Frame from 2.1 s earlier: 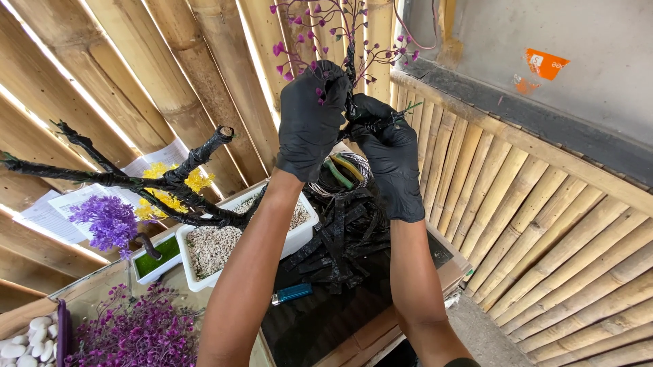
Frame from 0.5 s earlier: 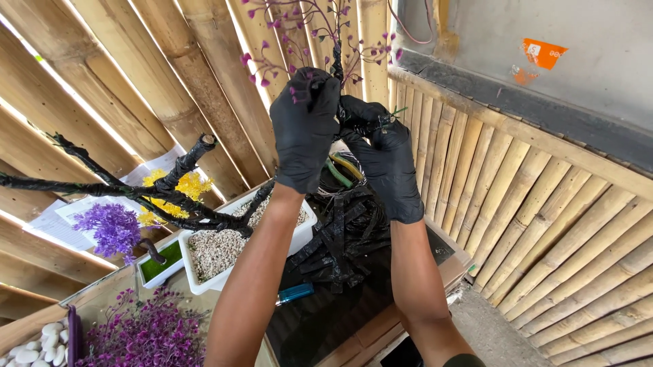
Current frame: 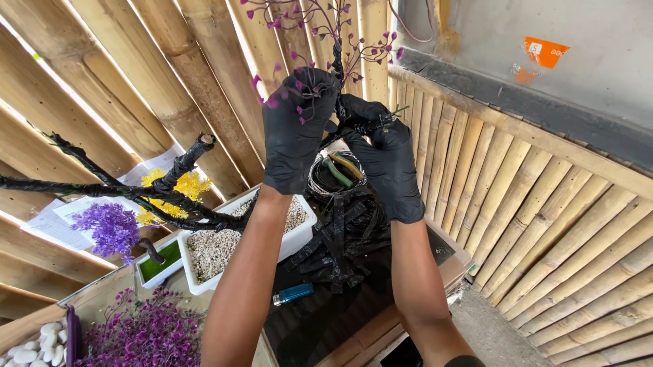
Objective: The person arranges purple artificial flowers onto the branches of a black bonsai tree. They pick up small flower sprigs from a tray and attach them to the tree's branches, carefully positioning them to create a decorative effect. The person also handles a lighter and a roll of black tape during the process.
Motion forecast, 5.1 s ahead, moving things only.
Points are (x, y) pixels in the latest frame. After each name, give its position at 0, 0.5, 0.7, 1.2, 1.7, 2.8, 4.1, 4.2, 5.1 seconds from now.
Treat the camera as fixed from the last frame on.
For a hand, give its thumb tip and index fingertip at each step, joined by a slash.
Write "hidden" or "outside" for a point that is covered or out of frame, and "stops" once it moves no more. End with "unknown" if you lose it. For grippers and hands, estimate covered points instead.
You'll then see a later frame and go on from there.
purple flower sprig: (284, 92) (296, 38) (298, 39) (306, 79) (274, 79) (312, 88) (301, 97) (300, 103) (309, 118)
left hand: (311, 87)/(317, 76) (333, 85)/(334, 66) (335, 81)/(338, 72) (338, 83)/(332, 74) (334, 87)/(327, 81) (333, 90)/(334, 89) (297, 113)/(302, 80) (304, 151)/(292, 87) (306, 109)/(318, 73)

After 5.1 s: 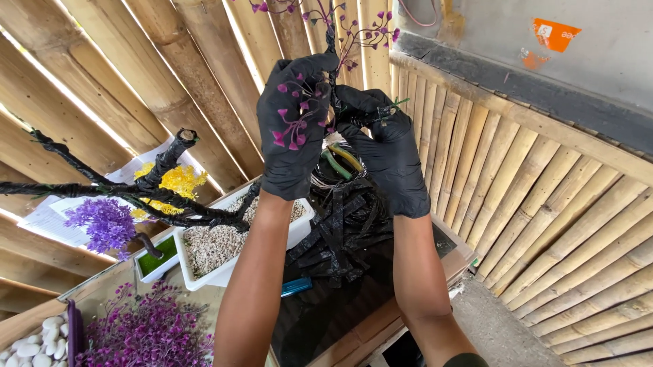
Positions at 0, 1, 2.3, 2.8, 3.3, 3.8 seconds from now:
purple flower sprig: (299, 110) (330, 109) (333, 119) (342, 118) (351, 116) (337, 119)
left hand: (295, 100)/(307, 62) (320, 89)/(333, 76) (309, 87)/(326, 72) (323, 88)/(331, 59) (328, 84)/(336, 79) (318, 90)/(331, 74)
right hand: (340, 121)/(340, 93) (332, 124)/(334, 97) (343, 122)/(334, 95) (347, 125)/(338, 101) (341, 126)/(336, 98) (356, 113)/(346, 91)

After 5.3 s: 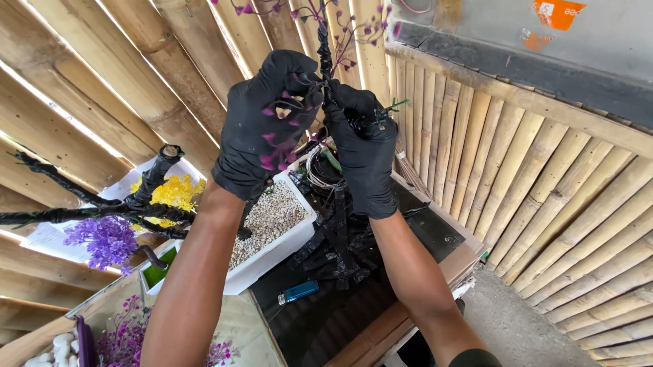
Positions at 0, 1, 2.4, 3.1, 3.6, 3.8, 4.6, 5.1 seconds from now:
purple flower sprig: hidden hidden (160, 306) (313, 183) (503, 124) (526, 88) (407, 73) (419, 77)
left hand: (299, 99)/(315, 71) (228, 355)/(221, 331) (166, 301)/(160, 291) (246, 282)/(238, 258) (305, 220)/(306, 209) (322, 176)/(312, 154) (341, 128)/(325, 107) (346, 126)/(312, 104)
right hand: (330, 103)/(333, 92) (396, 159)/(408, 118) (175, 330)/(159, 289) (299, 217)/(310, 188) (454, 122)/(467, 138) (452, 81)/(472, 80) (364, 92)/(362, 91) (386, 95)/(379, 80)

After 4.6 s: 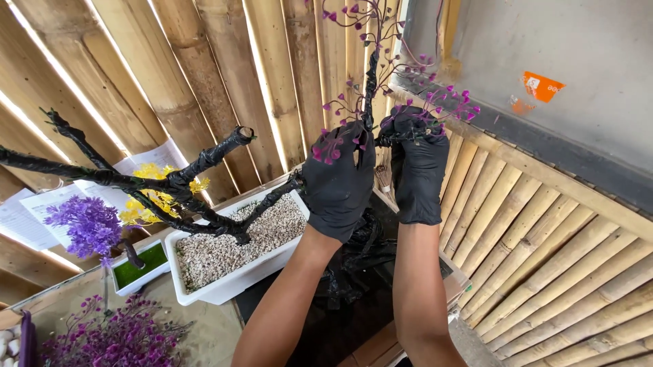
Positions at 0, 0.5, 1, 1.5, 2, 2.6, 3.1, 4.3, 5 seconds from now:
purple flower sprig: (441, 107) (444, 114) (499, 144) (471, 160) (544, 131) (441, 104) (446, 104) (446, 103) (436, 96)
left hand: (369, 146)/(358, 125) (379, 144)/(356, 118) (413, 191)/(409, 157) (408, 196)/(396, 171) (378, 166)/(371, 134) (372, 157)/(359, 130) (378, 163)/(375, 135) (380, 165)/(377, 138) (380, 168)/(374, 139)
right hand: (400, 117)/(397, 116) (412, 125)/(408, 111) (446, 145)/(456, 155) (414, 208)/(418, 165) (483, 119)/(483, 134) (403, 125)/(398, 114) (404, 123)/(401, 123) (399, 131)/(398, 129) (392, 125)/(391, 122)

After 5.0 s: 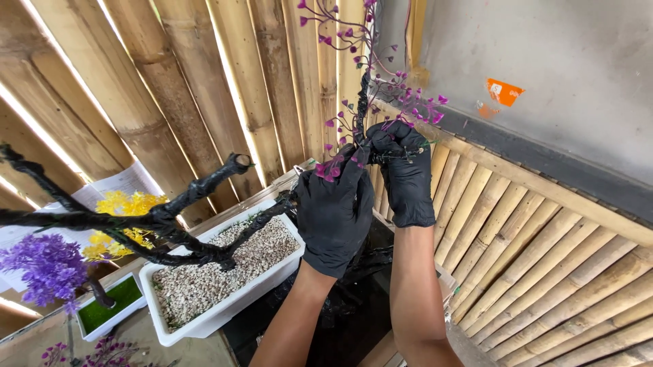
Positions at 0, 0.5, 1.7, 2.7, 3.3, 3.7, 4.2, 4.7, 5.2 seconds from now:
purple flower sprig: (415, 106) (398, 85) (396, 92) (407, 101) (405, 100) (409, 102) (410, 100) (410, 103) (401, 106)
left hand: (368, 180)/(361, 152) (377, 197)/(355, 158) (370, 186)/(357, 159) (377, 193)/(361, 159) (380, 190)/(361, 157) (365, 184)/(344, 152) (374, 170)/(339, 151) (384, 186)/(358, 152) (387, 191)/(360, 153)
right hand: (375, 136)/(373, 133) (362, 144)/(371, 142) (370, 149)/(373, 140) (369, 145)/(366, 144) (355, 152)/(355, 150) (364, 151)/(365, 147) (360, 155)/(362, 150) (358, 157)/(361, 149) (362, 158)/(366, 148)

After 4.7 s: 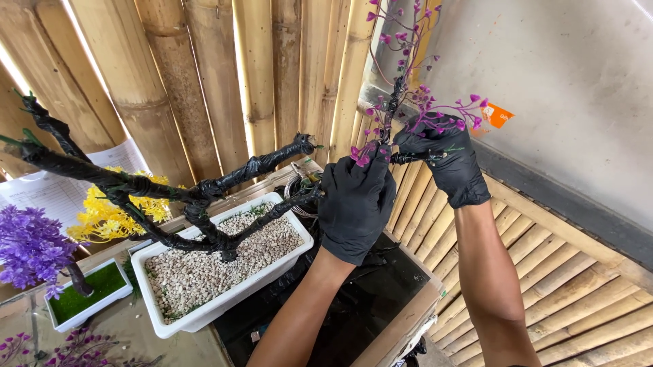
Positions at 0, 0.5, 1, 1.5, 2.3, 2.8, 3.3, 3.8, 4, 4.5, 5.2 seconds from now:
purple flower sprig: (446, 111) (437, 113) (430, 120) (424, 115) (435, 87) (420, 75) (409, 93) (416, 88) (417, 92) (422, 93) (428, 91)
left hand: (403, 189)/(385, 153) (406, 194)/(388, 154) (400, 175)/(385, 147) (407, 197)/(388, 156) (393, 144)/(383, 153) (383, 151)/(377, 134) (397, 143)/(389, 141) (398, 145)/(389, 147) (398, 147)/(384, 142) (394, 154)/(373, 138) (395, 158)/(372, 132)
right hand: (388, 157)/(390, 150) (393, 159)/(396, 150) (394, 159)/(399, 149) (391, 159)/(398, 147) (402, 143)/(407, 136) (410, 133)/(396, 124) (411, 137)/(401, 130) (399, 137)/(402, 123) (395, 139)/(411, 129) (405, 135)/(411, 128) (401, 137)/(413, 126)

